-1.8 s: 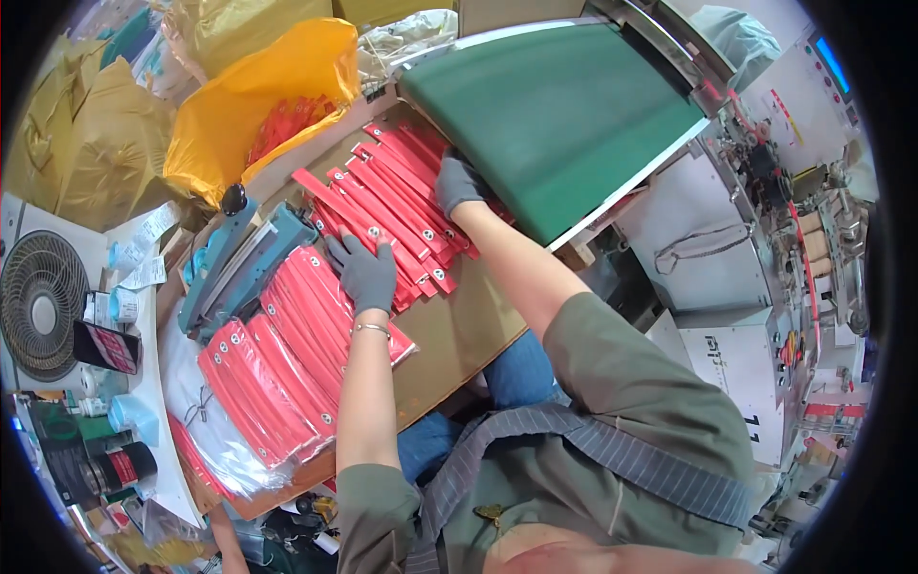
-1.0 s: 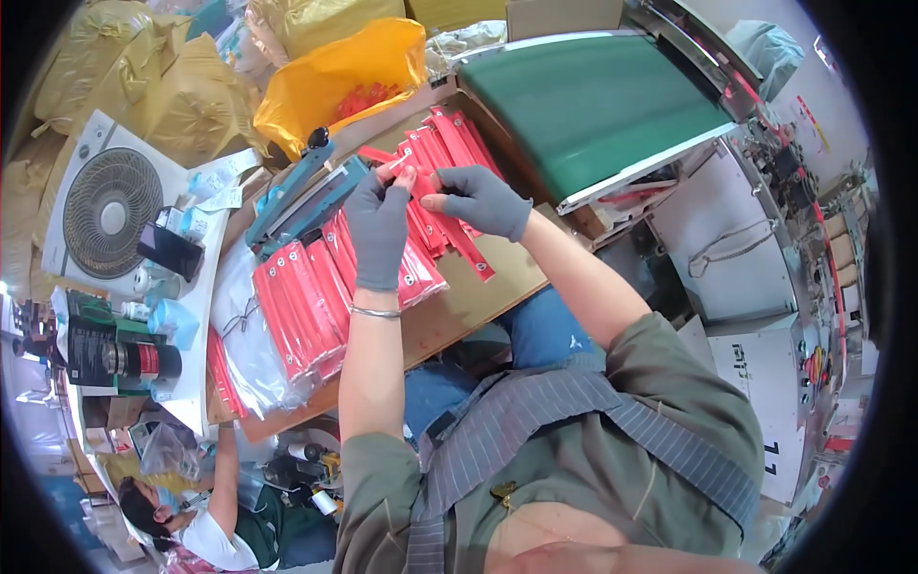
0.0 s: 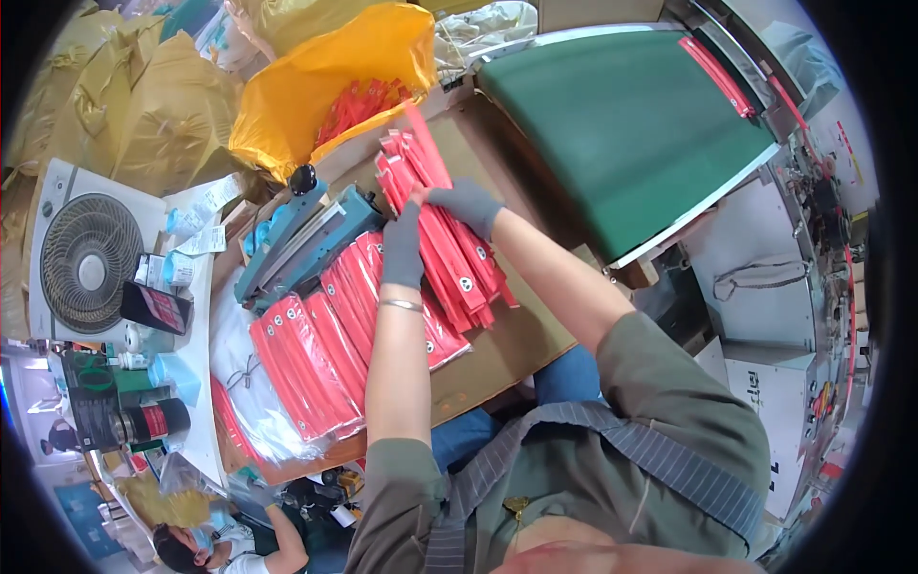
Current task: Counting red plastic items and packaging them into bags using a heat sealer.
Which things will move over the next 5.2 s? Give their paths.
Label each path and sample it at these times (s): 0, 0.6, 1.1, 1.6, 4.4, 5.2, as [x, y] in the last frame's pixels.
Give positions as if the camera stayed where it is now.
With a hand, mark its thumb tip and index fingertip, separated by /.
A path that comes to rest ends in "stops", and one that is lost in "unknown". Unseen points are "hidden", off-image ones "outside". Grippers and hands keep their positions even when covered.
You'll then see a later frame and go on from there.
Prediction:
bunch of red strips: [445, 241] [442, 257] [475, 429] [433, 432] [304, 318] [304, 318]
large translucent plastic bag: hidden hidden [428, 445] [428, 445] [413, 452] [394, 515]
left hand: [414, 191]/[419, 188] [491, 305]/[461, 249] [365, 397]/[381, 390] [448, 448]/[419, 421] [440, 449]/[439, 452] [353, 538]/[369, 535]
right hand: [416, 197]/[421, 195] [448, 325]/[427, 230] [418, 395]/[422, 394] [383, 409]/[378, 378] [319, 440]/[298, 411] [419, 514]/[409, 513]

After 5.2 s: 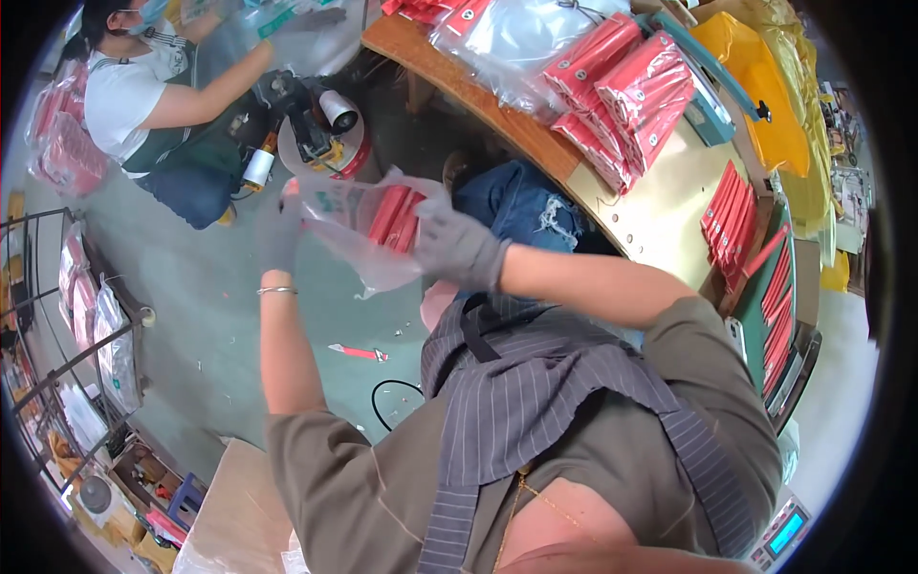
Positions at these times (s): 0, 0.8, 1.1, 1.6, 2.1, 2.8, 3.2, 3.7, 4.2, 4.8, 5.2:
bunch of red strips: [645, 79] [645, 79] [628, 69] [709, 101] [389, 239] hidden hidden hidden hidden hidden hidden
stack of bagged red strips: [624, 132] [624, 132] [628, 117] [731, 150] [396, 243] hidden hidden hidden hidden hidden hidden
large translucent plastic bag: [367, 225] [395, 220] [392, 224] [403, 227] [400, 237] [327, 186] [343, 183] [425, 194] stops
bunch of red strips: [729, 222] [729, 222] [729, 222] [729, 222] [729, 222] [729, 222] [729, 222] [729, 222] [729, 222] [719, 206] [749, 186]
left hand: [300, 188]/[304, 207] [355, 252]/[355, 263] [357, 261]/[358, 266] [359, 268]/[361, 275] [346, 283]/[357, 283] [267, 241]/[272, 248] [255, 207]/[241, 209] [456, 68]/[445, 56] [684, 168]/[678, 163] [736, 183]/[710, 175] [747, 210]/[743, 173]
right hand: [432, 260]/[420, 245] [680, 106]/[690, 113] [648, 89]/[636, 100] [737, 137]/[727, 113] [413, 238]/[395, 220] [391, 155]/[377, 118] [622, 249]/[632, 227] [657, 284]/[680, 272] [791, 291]/[797, 300] [750, 198]/[733, 218] [759, 208]/[747, 185]

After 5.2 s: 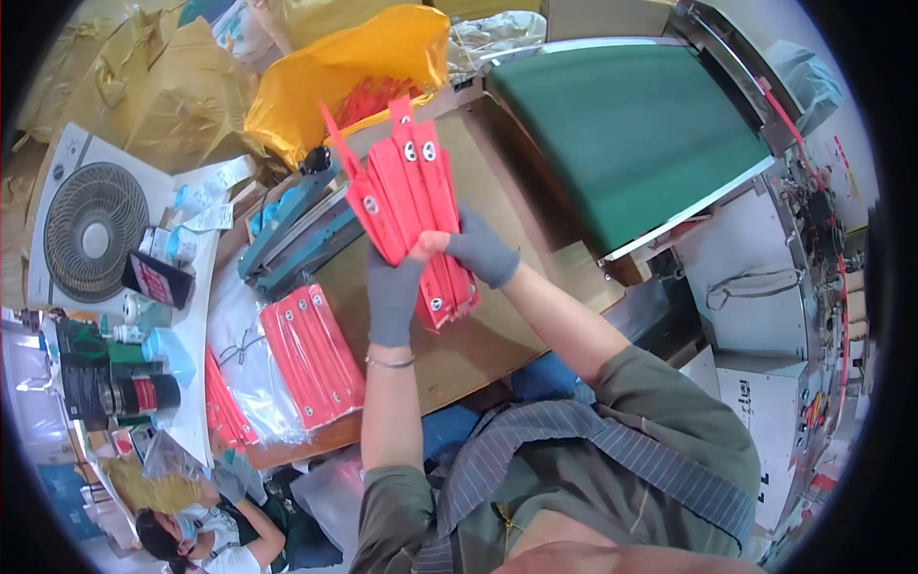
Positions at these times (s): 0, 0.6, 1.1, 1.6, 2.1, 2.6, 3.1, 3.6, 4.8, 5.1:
bagged pack of red strips: [313, 356] [313, 356] [313, 356] [313, 356] [313, 356] [313, 356] [313, 356] [313, 356] [301, 345] [298, 342]
bunch of red strips: [409, 212] [430, 419] [451, 448] [473, 442] [488, 431] [402, 313] [413, 340] [371, 354] [328, 335] [307, 493]
small clear plastic bag: hidden hidden hidden [344, 394] [462, 409] [401, 308] [409, 320] [365, 343] [321, 327] [302, 495]
left hand: [433, 240]/[397, 208] [411, 410]/[420, 370] [256, 406]/[263, 408] [279, 410]/[301, 419] [483, 467]/[465, 471] [314, 333]/[325, 343] [317, 330]/[326, 305] [351, 331]/[345, 311] [292, 315]/[296, 304] [295, 495]/[282, 484]
right hand: [426, 228]/[415, 200] [362, 397]/[328, 321] [371, 398]/[363, 395] [406, 376]/[387, 373] [510, 434]/[481, 411] [431, 247]/[429, 235] [471, 212]/[456, 199] [324, 262]/[340, 242] [335, 223]/[336, 239] [304, 350]/[317, 330]

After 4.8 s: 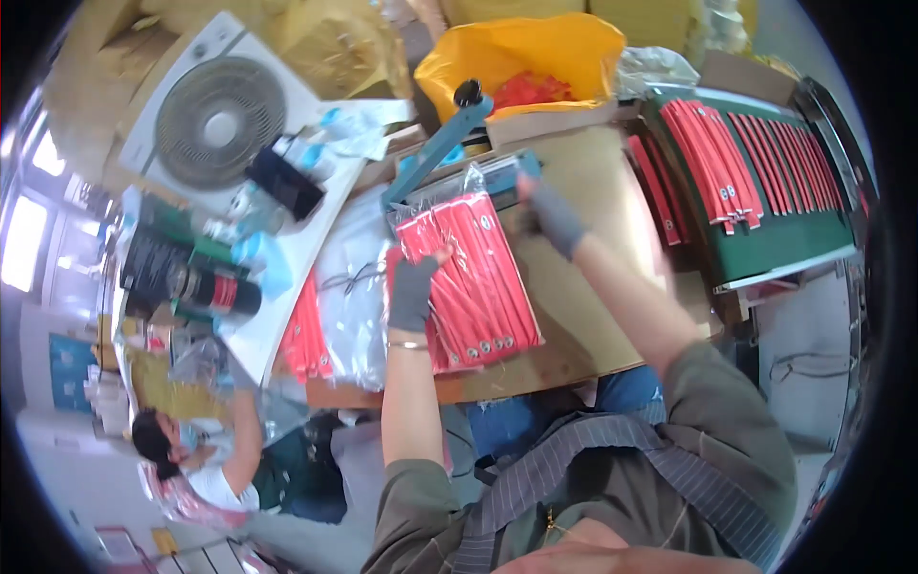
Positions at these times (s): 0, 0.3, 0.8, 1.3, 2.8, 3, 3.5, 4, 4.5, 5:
bagged pack of red strips: [434, 278] [432, 270] [426, 457] [377, 491] hidden hidden hidden hidden hidden hidden
bunch of red strips: [468, 280] [383, 427] [404, 456] [301, 461] hidden hidden hidden hidden hidden hidden
small clear plastic bag: [465, 270] [380, 426] [402, 454] [299, 460] hidden hidden hidden hidden hidden hidden
small clear plastic bag: hidden hidden hidden hidden hidden hidden hidden hidden [490, 351] [564, 343]
left hand: [444, 248]/[443, 242] [374, 423]/[363, 409] [375, 454]/[373, 438] [368, 474]/[360, 472] [398, 409]/[393, 401] [472, 350]/[463, 338] [488, 358]/[463, 339] [467, 359]/[454, 344] [502, 327]/[502, 321] [454, 347]/[464, 291]
right hand: [509, 182]/[499, 198] [426, 289]/[441, 277] [423, 461]/[407, 427] [306, 452]/[309, 446] [572, 324]/[587, 298] [564, 336]/[572, 308] [557, 337]/[565, 303] [559, 332]/[568, 300] [523, 334]/[522, 324] [591, 282]/[596, 248]

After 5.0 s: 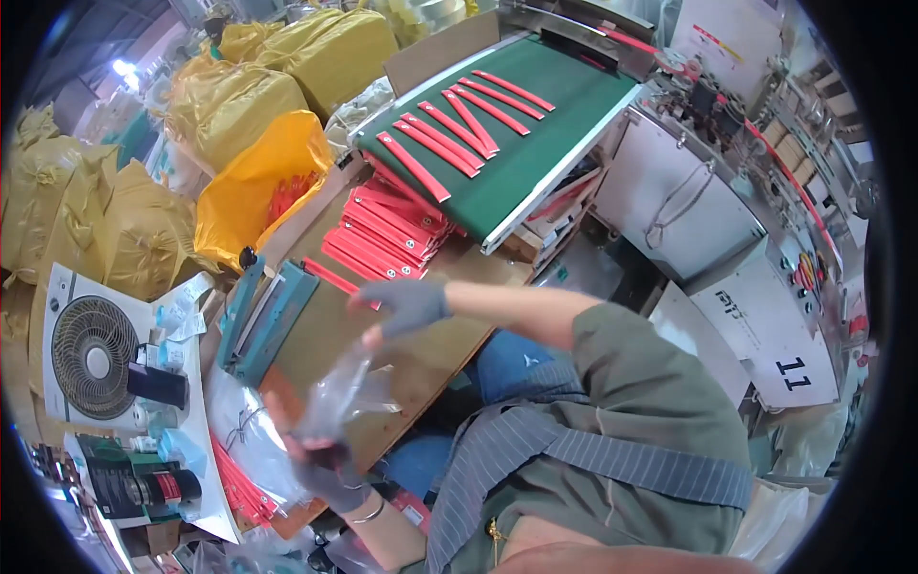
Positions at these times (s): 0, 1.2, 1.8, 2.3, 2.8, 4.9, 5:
bunch of red strips: [384, 232] [343, 294] [396, 409] [453, 433] [418, 404] [322, 359] [324, 358]
small clear plastic bag: [344, 395] [307, 335] [309, 369] [311, 403] [405, 402] [320, 355] [322, 354]
left hand: [281, 442]/[273, 401] [338, 290]/[324, 289] [366, 405]/[361, 362] [352, 402]/[353, 385] [403, 405]/[398, 417] [290, 341]/[290, 339] [293, 342]/[292, 341]
right hand: [373, 329]/[367, 300] [336, 281]/[334, 279] [327, 405]/[300, 354] [357, 390]/[325, 383] [412, 381]/[410, 362] [266, 263]/[273, 257] [270, 263]/[276, 259]

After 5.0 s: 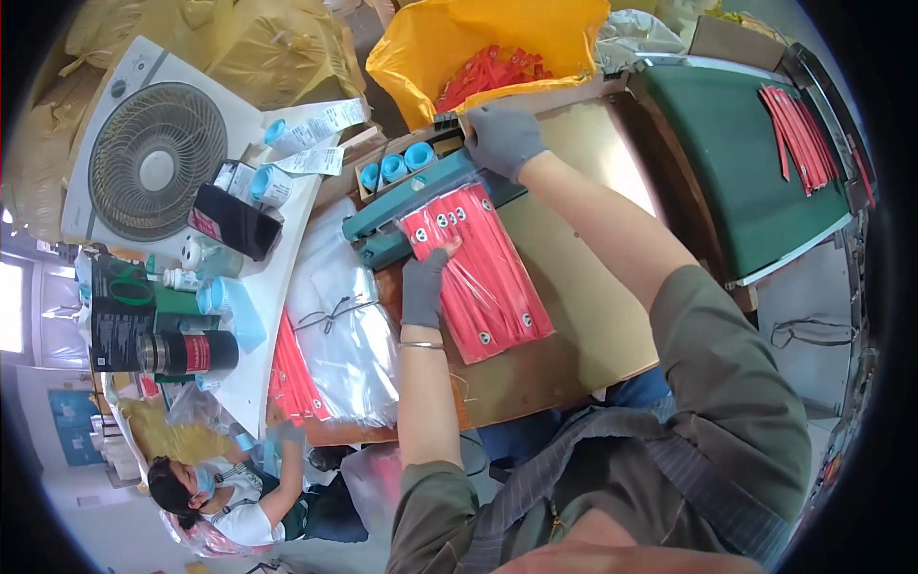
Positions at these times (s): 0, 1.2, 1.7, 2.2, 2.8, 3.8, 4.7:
bunch of red strips: [478, 276] [464, 315] stops
small clear plastic bag: [475, 268] [464, 315] stops
small clear plastic bag: hidden hidden hidden [526, 367] [459, 258] [471, 266] [475, 265]
blue heat sealer: [427, 204] [425, 175] stops
left hand: [455, 243]/[446, 236] [424, 468]/[421, 461] [329, 373]/[336, 382] [474, 392]/[498, 394] [505, 240]/[473, 229] [516, 244]/[486, 233] [519, 245]/[491, 231]
right hand: [472, 134]/[479, 132] [515, 321]/[525, 281] [561, 367]/[557, 340] [551, 339]/[556, 327] [581, 336]/[587, 294] [586, 336]/[592, 296] [587, 339]/[593, 299]

